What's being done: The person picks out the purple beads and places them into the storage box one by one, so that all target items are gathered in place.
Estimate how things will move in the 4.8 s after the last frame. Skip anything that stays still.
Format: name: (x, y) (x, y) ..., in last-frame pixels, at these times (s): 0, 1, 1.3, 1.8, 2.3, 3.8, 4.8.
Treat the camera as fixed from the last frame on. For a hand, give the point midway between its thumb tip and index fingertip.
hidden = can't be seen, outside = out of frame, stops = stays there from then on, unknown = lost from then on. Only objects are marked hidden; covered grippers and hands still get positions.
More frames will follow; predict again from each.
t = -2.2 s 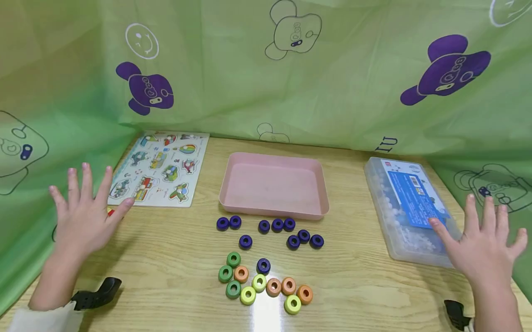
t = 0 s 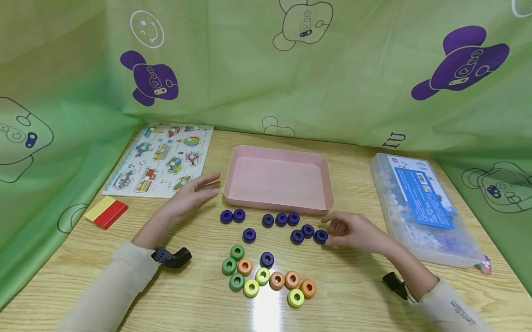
purple bead: (321, 236) (310, 206) (282, 193) (261, 198) (237, 196) (232, 195) (232, 195)
purple bead: (308, 231) (308, 231) (308, 231) (308, 231) (308, 231) (307, 231) (303, 213)
left hand: (222, 182) (232, 187) stops
right hand: (331, 234) (315, 212) (287, 198) (267, 199) (249, 196) (310, 234) (307, 215)

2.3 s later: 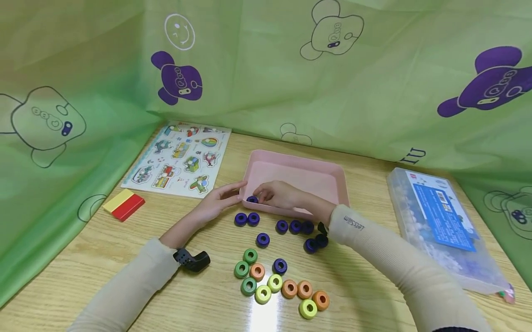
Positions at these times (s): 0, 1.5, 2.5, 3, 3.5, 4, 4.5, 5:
purple bead: (322, 241) (322, 240) (320, 220) (298, 200) (280, 202) (260, 198) stops
right hand: (264, 199) (326, 243) (324, 223) (303, 204) (286, 203) (269, 198) (287, 199) (323, 236)

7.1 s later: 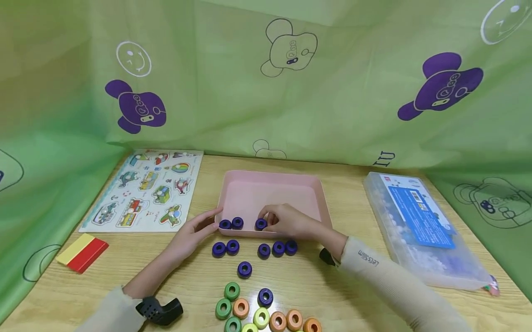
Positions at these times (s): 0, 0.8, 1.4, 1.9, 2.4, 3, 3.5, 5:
purple bead: (261, 224) (246, 223) stops
purple bead: (291, 247) (291, 247) (289, 245) (297, 263) (284, 224) (266, 223) (259, 224) (259, 224)
purple bead: (278, 249) (278, 249) (278, 249) (278, 249) (278, 249) (278, 249) (278, 249) (285, 223)
right hand: (266, 226) (266, 222) (294, 252) (300, 269) (289, 228) (270, 225) (274, 220) (293, 228)

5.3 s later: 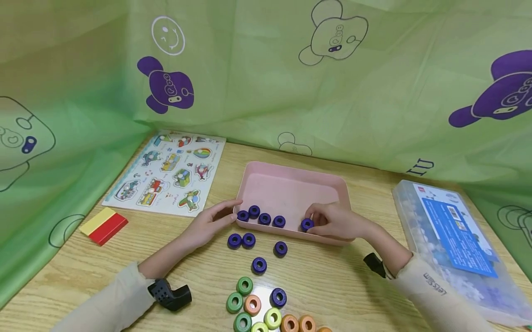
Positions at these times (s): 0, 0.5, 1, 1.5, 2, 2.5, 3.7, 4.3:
purple bead: (308, 224) (290, 225) stops
purple bead: (281, 249) (281, 249) (281, 249) (289, 268) (323, 228) (307, 225) (300, 225) (300, 225)
purple bead: (278, 297) (278, 297) (278, 297) (278, 297) (278, 297) (278, 297) (278, 297) (292, 276)
right hand: (312, 227) (303, 221) (291, 248) (292, 274) (327, 232) (312, 227) (282, 291) (294, 282)

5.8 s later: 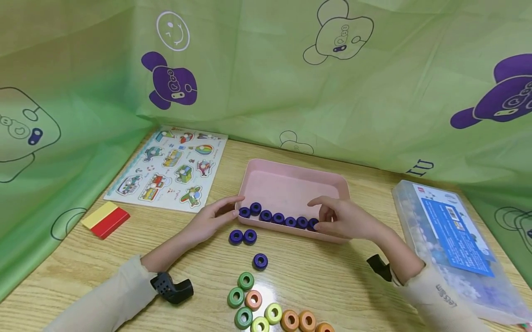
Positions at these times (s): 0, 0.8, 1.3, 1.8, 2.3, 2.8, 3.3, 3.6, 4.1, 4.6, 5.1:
purple bead: (260, 261) (260, 262) (301, 262) (335, 223) (326, 227) stops
purple bead: (249, 237) (249, 237) (249, 237) (249, 237) (249, 237) (249, 237) (249, 237) (250, 237) (265, 266) (306, 235) (313, 202)
right hand: (316, 219) (265, 269) (305, 268) (340, 227) (332, 229) (323, 222) (270, 243) (254, 239) (270, 270) (312, 239) (319, 206)

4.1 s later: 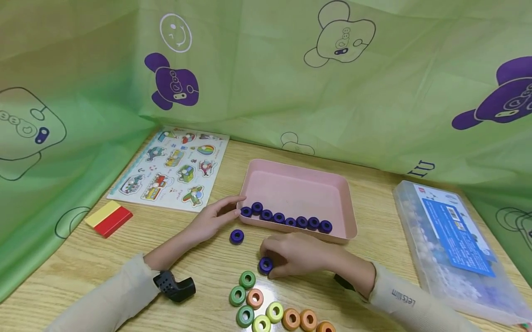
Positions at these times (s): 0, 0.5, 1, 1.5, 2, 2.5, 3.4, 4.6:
purple bead: (266, 265) (307, 235) (313, 201) (309, 207) (309, 207) (309, 207) (309, 207) hidden
purple bead: (237, 236) (237, 236) (237, 236) (237, 236) (237, 236) (237, 236) (256, 252) (286, 207)
right hand: (270, 269) (313, 238) (319, 205) (318, 204) (272, 239) (245, 243) (257, 259) (291, 209)

